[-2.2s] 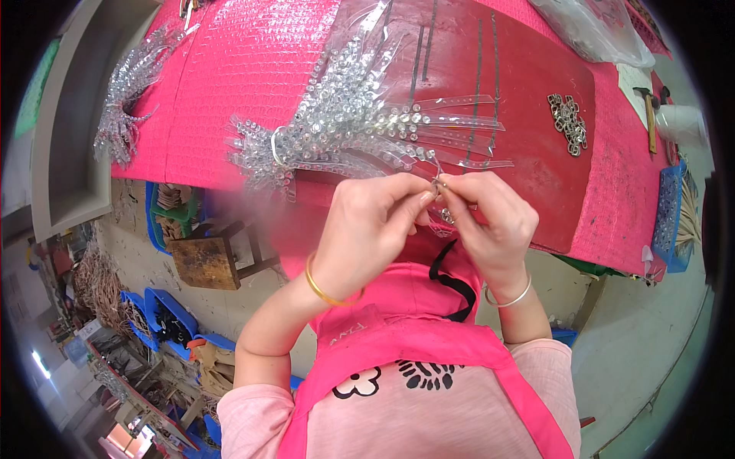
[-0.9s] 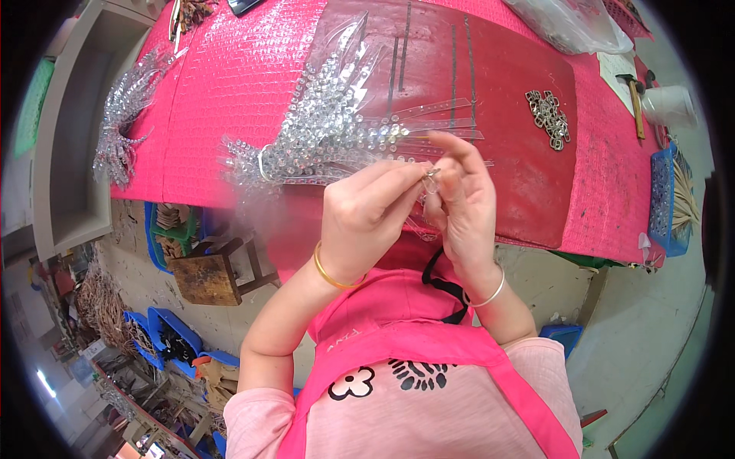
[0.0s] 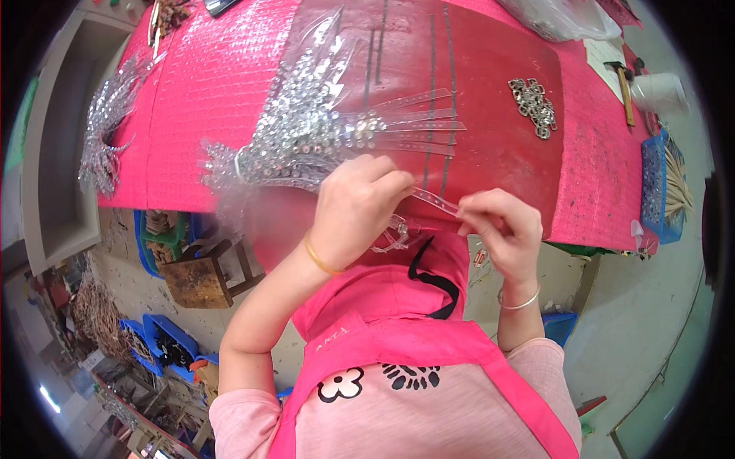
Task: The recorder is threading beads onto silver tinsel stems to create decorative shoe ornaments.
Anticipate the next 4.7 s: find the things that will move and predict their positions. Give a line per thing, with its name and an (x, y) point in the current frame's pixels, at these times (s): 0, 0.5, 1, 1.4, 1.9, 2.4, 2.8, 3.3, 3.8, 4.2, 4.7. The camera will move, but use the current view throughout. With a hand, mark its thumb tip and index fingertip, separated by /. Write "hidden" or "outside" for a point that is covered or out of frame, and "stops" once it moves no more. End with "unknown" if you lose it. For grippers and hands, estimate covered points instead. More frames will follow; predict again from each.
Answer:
small metal buckle: hidden (545, 139) (513, 170) (489, 154) (458, 172) (431, 170) (409, 179) (404, 187) (408, 188) (404, 191) (416, 190)
left hand: (403, 193)/(403, 184) (431, 195)/(433, 183) (439, 170)/(438, 163) (447, 161)/(446, 161) (447, 178)/(448, 182) (414, 162)/(411, 169) (397, 185)/(391, 177) (398, 195)/(406, 192) (389, 201)/(405, 201) (389, 205)/(401, 202) (392, 196)/(402, 181)
right hand: (484, 194)/(481, 182) (544, 149)/(548, 144) (529, 171)/(530, 163) (497, 154)/(493, 141) (468, 163)/(457, 153) (442, 168)/(441, 156) (416, 183)/(415, 165) (411, 198)/(402, 172) (418, 189)/(412, 179) (413, 196)/(411, 184) (425, 189)/(422, 190)

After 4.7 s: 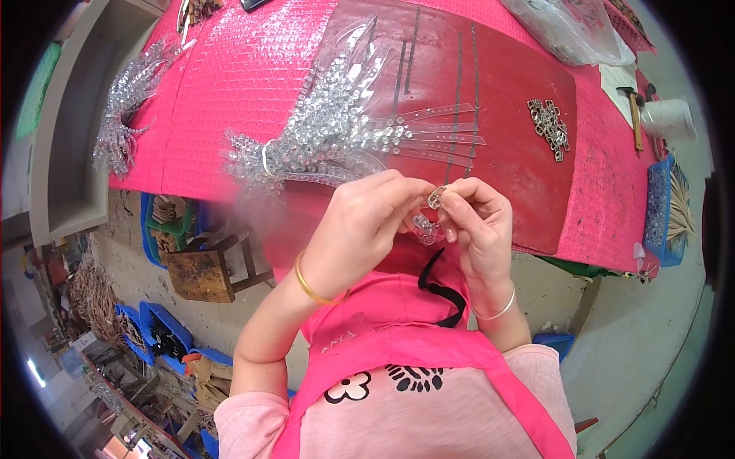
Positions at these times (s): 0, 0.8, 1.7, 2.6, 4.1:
tied bundle of clear rhinestone straps: (326, 133) (330, 131) (328, 130) (336, 122) (327, 124)
small metal buckle: hidden hidden hidden (557, 153) (473, 163)
left hand: (416, 201)/(425, 188) (420, 190)/(423, 179) (394, 259)/(399, 251) (399, 188)/(404, 172) (462, 170)/(461, 170)
right hand: (446, 197)/(442, 197) (435, 189)/(447, 196) (484, 161)/(495, 159) (559, 156)/(566, 154) (483, 161)/(476, 151)

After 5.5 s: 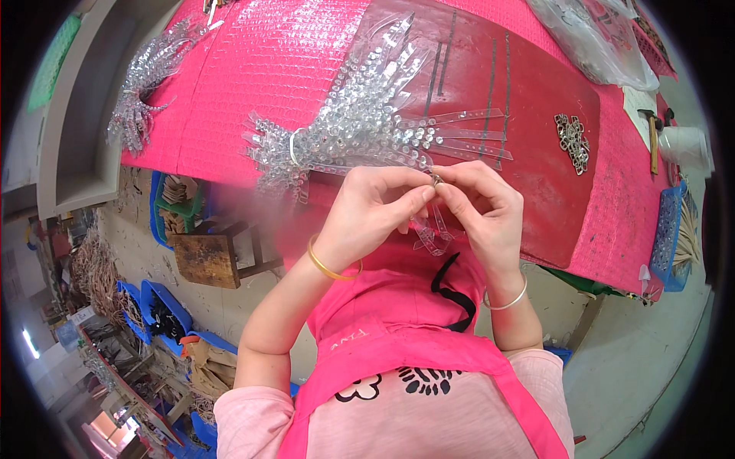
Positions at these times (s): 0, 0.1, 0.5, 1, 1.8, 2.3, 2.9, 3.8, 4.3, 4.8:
small metal buckle: (435, 180) (436, 185) (432, 183) (430, 194) (457, 175) (453, 166) (482, 188) stops
small metal buckle: hidden hidden hidden hidden hidden hidden hidden (579, 169) (550, 188) (516, 162)
left hand: (430, 188)/(437, 189) (426, 187)/(436, 191) (420, 191)/(430, 199) (419, 200)/(426, 205) (439, 183)/(443, 175) (439, 171)/(438, 161) (431, 230)/(438, 224) (447, 176)/(453, 170) (477, 165)/(475, 158) (491, 166)/(490, 164)
right hand: (441, 189)/(440, 171) (442, 187)/(440, 172) (443, 189)/(440, 176) (441, 199)/(440, 186) (470, 175)/(462, 172) (465, 170)/(464, 177) (508, 170)/(504, 173) (582, 170)/(586, 168) (552, 191)/(554, 184) (525, 160)/(521, 154)

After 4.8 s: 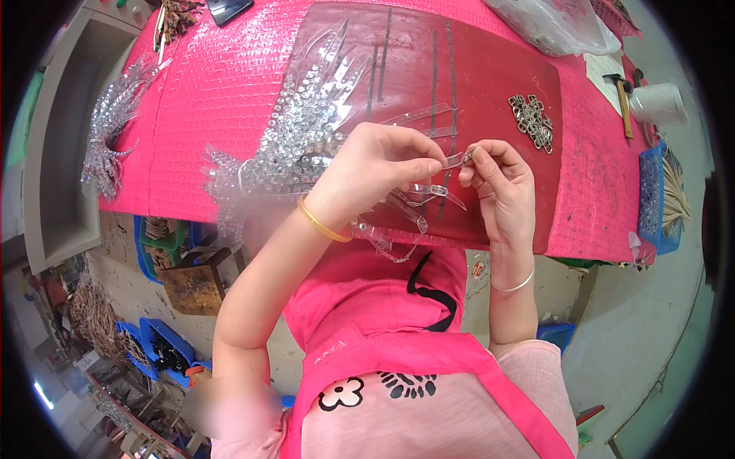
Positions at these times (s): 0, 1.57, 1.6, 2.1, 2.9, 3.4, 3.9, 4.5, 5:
small metal buckle: (469, 156) (424, 185) (422, 185) (393, 189) (397, 190) (405, 181) (409, 175) (439, 185) (439, 185)
left hand: (438, 166)/(439, 163) (405, 191)/(402, 182) (400, 181)/(394, 170) (389, 202)/(397, 197) (382, 206)/(393, 206) (388, 195)/(389, 179) (394, 187)/(394, 175) (387, 238)/(385, 228) (419, 192)/(421, 182)
right hand: (477, 152)/(473, 146) (430, 184)/(431, 177) (430, 186)/(432, 178) (403, 198)/(404, 182) (405, 197)/(402, 184) (420, 178)/(407, 173) (418, 175)/(419, 182) (454, 160)/(459, 151) (548, 147)/(550, 145)

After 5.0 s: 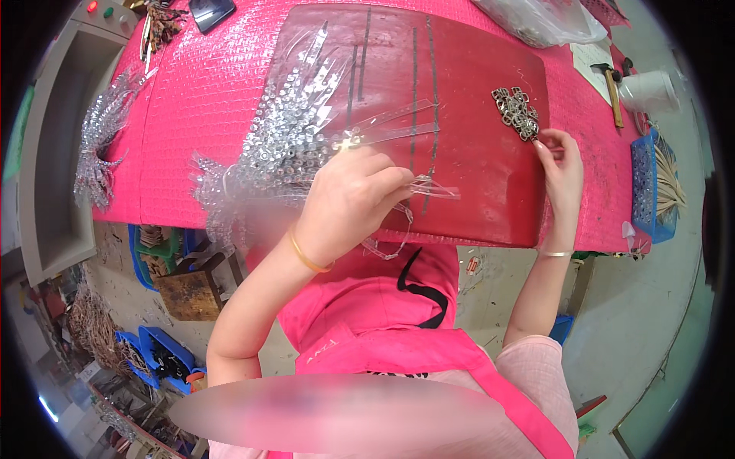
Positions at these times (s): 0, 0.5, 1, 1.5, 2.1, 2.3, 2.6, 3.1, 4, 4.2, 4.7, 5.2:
tied bundle of clear rhinestone straps: (285, 145) (287, 148) (281, 150) (282, 144) (282, 143) (280, 141) (280, 152) stops
small metal buckle: (534, 138) (515, 176) (459, 170) (443, 169) (414, 179) (406, 179) (378, 193) (381, 188) (381, 196) (376, 199) (385, 184) (388, 179)
left hand: (401, 192)/(402, 181) (419, 182)/(422, 171) (425, 174)/(429, 172) (428, 167)/(430, 171) (391, 186)/(393, 179) (380, 168)/(375, 154) (372, 194)/(380, 192) (371, 197)/(378, 189) (365, 207)/(379, 205) (364, 213)/(375, 207) (377, 196)/(380, 184) (377, 182)/(378, 171)
right hand: (534, 141)/(536, 138) (518, 172)/(514, 169) (469, 163)/(458, 150) (452, 159)/(446, 150) (416, 173)/(413, 164) (415, 173)/(415, 163) (389, 194)/(388, 182) (388, 197)/(386, 176) (395, 194)/(390, 184) (387, 201)/(385, 191) (402, 175)/(390, 179) (405, 178)/(413, 187)

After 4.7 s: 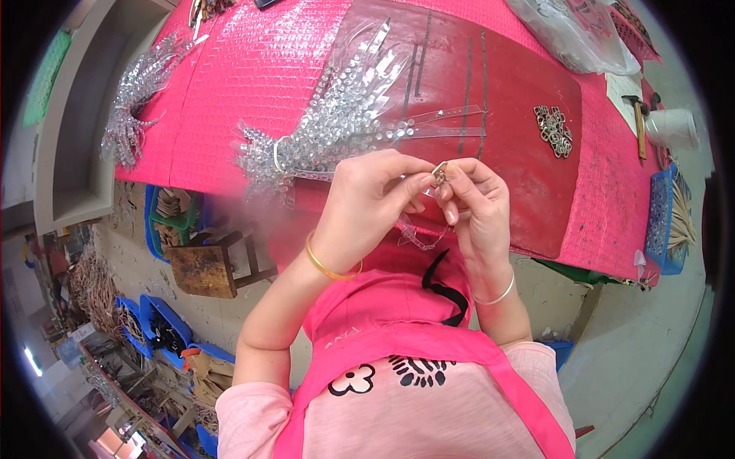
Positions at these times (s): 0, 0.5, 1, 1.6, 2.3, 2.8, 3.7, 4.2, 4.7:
small metal buckle: hidden hidden hidden hidden hidden (558, 170) (535, 182) (496, 140) (481, 152)
left hand: (429, 183)/(432, 173) (429, 171)/(431, 162) (429, 179)/(433, 167) (410, 233)/(412, 228) (413, 149)/(419, 144) (436, 146)/(436, 132) (465, 149)/(462, 145) (470, 142)/(467, 143) (466, 155)/(464, 153)
right hand: (454, 168)/(442, 171) (459, 171)/(463, 181) (458, 171)/(456, 178) (492, 135)/(495, 138) (484, 164)/(487, 157) (556, 177)/(558, 171) (534, 184)/(533, 170) (504, 141)/(501, 129) (488, 143)/(481, 141)

